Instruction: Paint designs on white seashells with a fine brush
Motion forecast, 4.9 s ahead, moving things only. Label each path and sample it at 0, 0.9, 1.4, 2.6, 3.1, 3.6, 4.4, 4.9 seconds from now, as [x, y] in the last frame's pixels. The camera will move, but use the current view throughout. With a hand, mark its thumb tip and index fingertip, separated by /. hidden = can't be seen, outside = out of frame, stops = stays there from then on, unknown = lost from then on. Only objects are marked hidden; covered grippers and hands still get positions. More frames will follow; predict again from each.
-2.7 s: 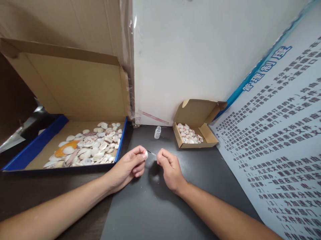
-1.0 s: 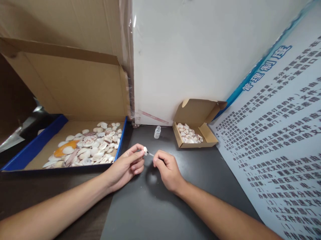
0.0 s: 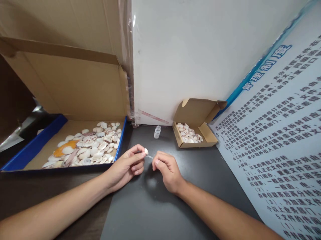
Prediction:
left hand: [147, 153]/[143, 155] [146, 153]/[144, 156] [147, 153]/[143, 158] [112, 148]/[113, 150] unknown

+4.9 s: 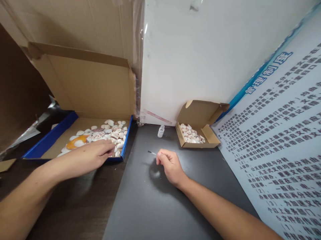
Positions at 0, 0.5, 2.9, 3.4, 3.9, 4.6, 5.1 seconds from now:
fine brush with black cap handle: [154, 154] [154, 154] [154, 153] [154, 152] [154, 151] [167, 128] [167, 123]
right hand: [159, 155]/[159, 166] [159, 155]/[159, 166] [157, 153]/[158, 165] [157, 153]/[158, 164] [157, 153]/[158, 164] [169, 131]/[164, 130] [169, 118]/[168, 122]

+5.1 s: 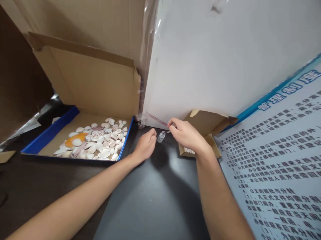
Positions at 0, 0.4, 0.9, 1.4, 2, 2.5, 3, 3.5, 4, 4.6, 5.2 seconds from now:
small clear bottle: [161, 137] [162, 136] [163, 139] [165, 143] [166, 144] [166, 144] [166, 144] [166, 142] [165, 140] stops
left hand: [153, 136]/[153, 139] [161, 141]/[162, 134] [166, 142]/[164, 142] [169, 146]/[164, 146] [169, 147]/[166, 145] [170, 147]/[167, 144] [170, 147]/[167, 143] [169, 145]/[166, 142] [168, 145]/[166, 142] stops

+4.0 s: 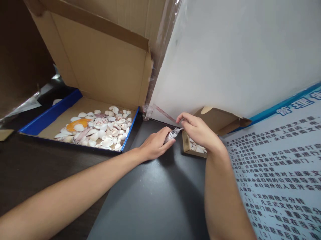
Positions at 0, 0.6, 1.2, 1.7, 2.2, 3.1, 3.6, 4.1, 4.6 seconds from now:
fine brush with black cap handle: [182, 129] [181, 126] [181, 125] [180, 127] [183, 126] [185, 125] [184, 126] [176, 161] [166, 167]
small clear bottle: [172, 135] [170, 134] [170, 135] [171, 134] [170, 134] [166, 130] stops
left hand: [175, 140]/[171, 137] [174, 139]/[170, 136] [173, 139]/[170, 135] [173, 139]/[170, 136] [173, 139]/[170, 135] [166, 134]/[166, 132] [156, 146]/[159, 139] [152, 167]/[150, 165] [153, 166]/[146, 170]
right hand: [184, 123]/[178, 125] [184, 126]/[181, 125] [178, 116]/[184, 126] [176, 118]/[182, 128] [182, 116]/[191, 124] [185, 114]/[194, 123] [188, 114]/[190, 127] [181, 158]/[174, 163] [170, 165]/[167, 172]

